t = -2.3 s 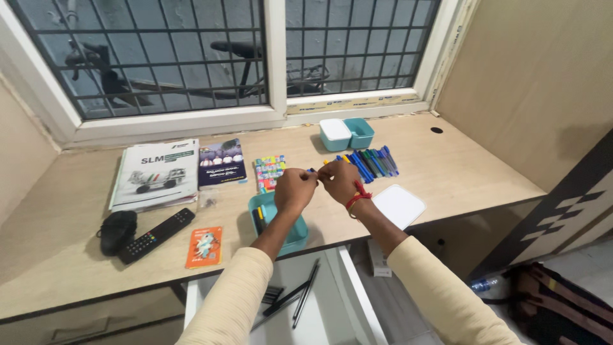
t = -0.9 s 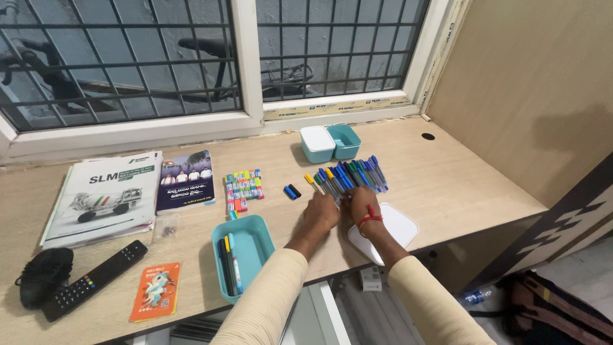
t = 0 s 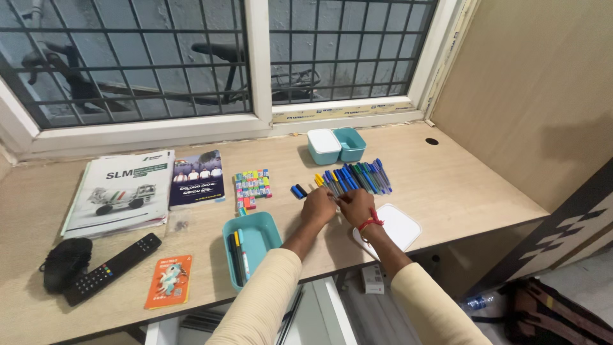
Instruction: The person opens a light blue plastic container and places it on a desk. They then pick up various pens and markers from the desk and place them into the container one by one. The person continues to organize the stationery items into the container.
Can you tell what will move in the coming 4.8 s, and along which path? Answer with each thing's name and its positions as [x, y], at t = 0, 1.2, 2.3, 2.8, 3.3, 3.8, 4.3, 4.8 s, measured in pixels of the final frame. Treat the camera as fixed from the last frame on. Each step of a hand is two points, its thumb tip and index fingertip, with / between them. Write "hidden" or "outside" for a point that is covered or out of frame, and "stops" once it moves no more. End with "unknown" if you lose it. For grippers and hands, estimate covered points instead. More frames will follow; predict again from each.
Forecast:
yellow-capped pen: [323, 187] [270, 182] [235, 219] [235, 230] [238, 236] [241, 245] [239, 256] [238, 257]
left hand: [332, 199]/[332, 195] [266, 180]/[259, 177] [238, 228]/[237, 228] [235, 240]/[235, 238] [235, 245]/[236, 246] [210, 238]/[215, 240] [197, 240]/[205, 242] [197, 240]/[204, 241]
right hand: [337, 199]/[341, 198] [274, 212]/[282, 203] [246, 248]/[249, 241] [245, 254]/[248, 249] [244, 249]/[250, 246] [246, 257]/[253, 256] [245, 267]/[259, 257] [245, 266]/[251, 258]

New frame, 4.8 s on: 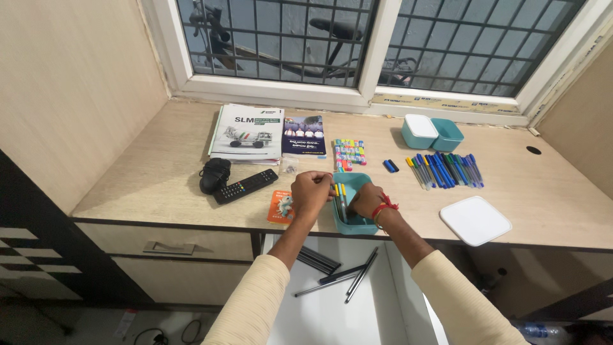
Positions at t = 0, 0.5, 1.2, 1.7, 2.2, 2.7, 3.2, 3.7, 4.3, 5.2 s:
yellow-capped pen: [415, 172] [415, 172] [415, 172] [415, 172] [415, 172] [415, 172] [415, 172] [415, 166] [411, 176] [395, 164]
left hand: [329, 175]/[332, 178] [330, 177]/[334, 179] [333, 178]/[336, 182] [342, 176]/[344, 178] [370, 170]/[371, 173] [408, 164]/[411, 165] [429, 169]/[429, 181] [423, 162]/[429, 181] [422, 178]/[424, 188] [403, 175]/[404, 174]
right hand: [349, 210]/[354, 206] [353, 205]/[353, 202] [353, 205]/[353, 202] [359, 199]/[359, 198] [399, 173]/[397, 173] [437, 176]/[435, 175] [442, 187]/[438, 182] [431, 183]/[433, 187] [429, 185]/[434, 188] [417, 193]/[411, 194]

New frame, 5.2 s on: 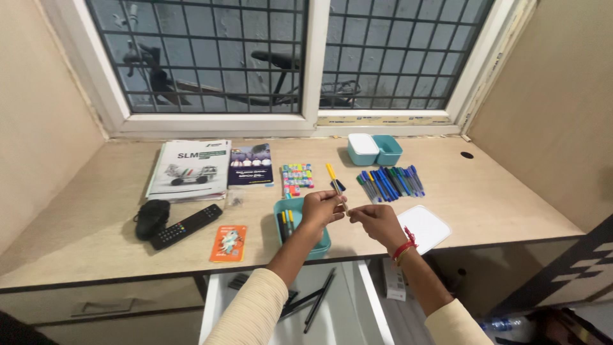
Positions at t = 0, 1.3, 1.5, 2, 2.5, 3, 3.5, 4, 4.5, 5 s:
yellow-capped pen: [337, 186] [306, 197] [300, 197] [300, 216] [300, 227] [301, 229] stops
left hand: [340, 197]/[343, 196] [305, 213]/[308, 213] [298, 213]/[302, 212] [284, 219]/[289, 218] [264, 224]/[267, 220] [265, 224]/[269, 220] [263, 225]/[266, 221] [266, 224]/[270, 220] [296, 215]/[301, 213] [352, 191]/[353, 189]
right hand: [354, 212]/[350, 214] [310, 219]/[314, 218] [307, 218]/[309, 217] [304, 231]/[313, 231] [307, 243]/[317, 236] [316, 240]/[320, 235] [317, 236]/[316, 234] [307, 235]/[314, 232] [323, 213]/[325, 214] [377, 197]/[379, 198]

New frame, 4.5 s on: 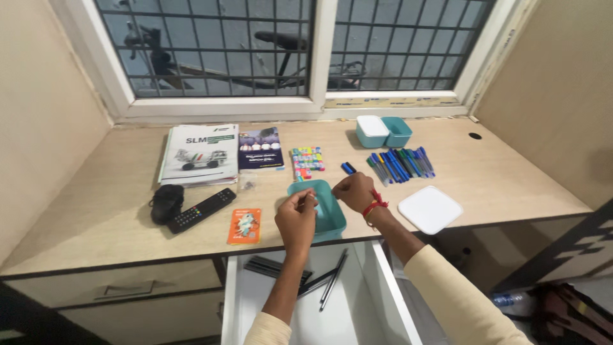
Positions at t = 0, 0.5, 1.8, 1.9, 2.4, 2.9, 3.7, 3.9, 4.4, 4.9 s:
green-capped pen: [377, 171] [377, 171] [377, 171] [377, 171] [373, 172] [371, 176] [369, 168] [372, 166] [356, 168] [330, 171]
left hand: [310, 194]/[314, 191] [366, 168]/[366, 166] [380, 178]/[375, 168] [379, 178]/[376, 168] [375, 180]/[372, 173] [373, 180]/[371, 177] [374, 175]/[379, 180] [376, 172]/[380, 174] [367, 175]/[368, 181] [337, 176]/[335, 177]
right hand: [334, 191]/[335, 192] [387, 175]/[389, 176] [394, 179]/[392, 176] [393, 179]/[391, 178] [386, 180]/[386, 181] [380, 188]/[383, 186] [380, 184]/[383, 183] [385, 184]/[385, 181] [371, 192]/[371, 188] [344, 199]/[346, 194]

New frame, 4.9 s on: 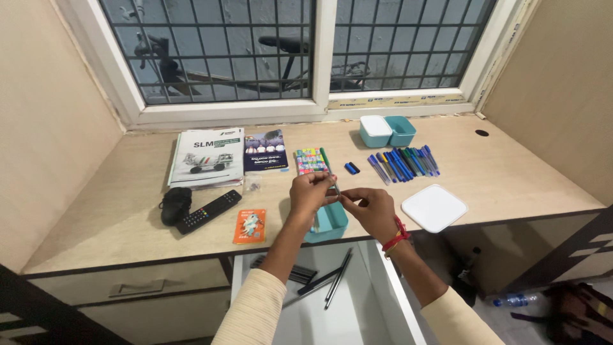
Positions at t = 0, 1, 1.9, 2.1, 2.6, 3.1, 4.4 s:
green-capped pen: [330, 172] [295, 194] [289, 196] [289, 196] [291, 198] [309, 189] [317, 208]
left hand: [334, 177]/[333, 177] [297, 196]/[299, 195] [291, 200]/[293, 200] [291, 201]/[292, 200] [294, 202]/[294, 203] [309, 196]/[311, 193] [289, 204]/[288, 209]
right hand: [342, 199]/[344, 194] [324, 210]/[322, 198] [319, 209]/[319, 200] [319, 210]/[317, 199] [318, 203]/[315, 198] [315, 189]/[316, 191] [332, 212]/[335, 209]

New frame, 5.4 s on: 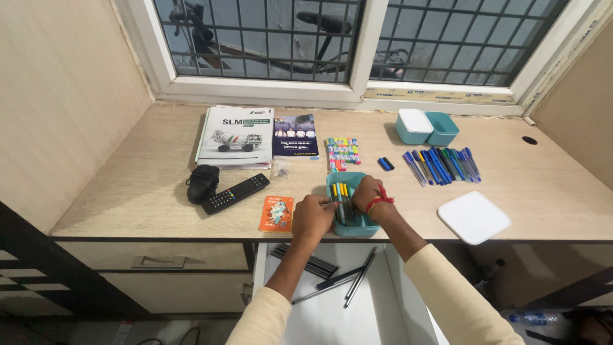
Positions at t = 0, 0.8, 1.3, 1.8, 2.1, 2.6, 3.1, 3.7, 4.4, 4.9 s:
green-capped pen: [351, 200] [369, 205] stops
white plastic lid: [474, 218] [474, 218] [464, 214] [451, 209] stops
left hand: [338, 202]/[331, 203] [342, 203]/[337, 202] [350, 205]/[343, 202] [353, 205]/[345, 202] [354, 204]/[345, 201] [353, 205]/[347, 205] [351, 207]/[345, 203] [351, 207]/[344, 203] [351, 208]/[345, 206] [352, 205]/[347, 208]
right hand: [361, 209]/[364, 203] [424, 203]/[424, 200] [441, 222]/[438, 217] [424, 213]/[423, 206] [416, 190]/[413, 184] [373, 199]/[372, 193] [368, 201]/[367, 194] [368, 201]/[367, 195] [367, 204]/[366, 191] [368, 205]/[369, 190]

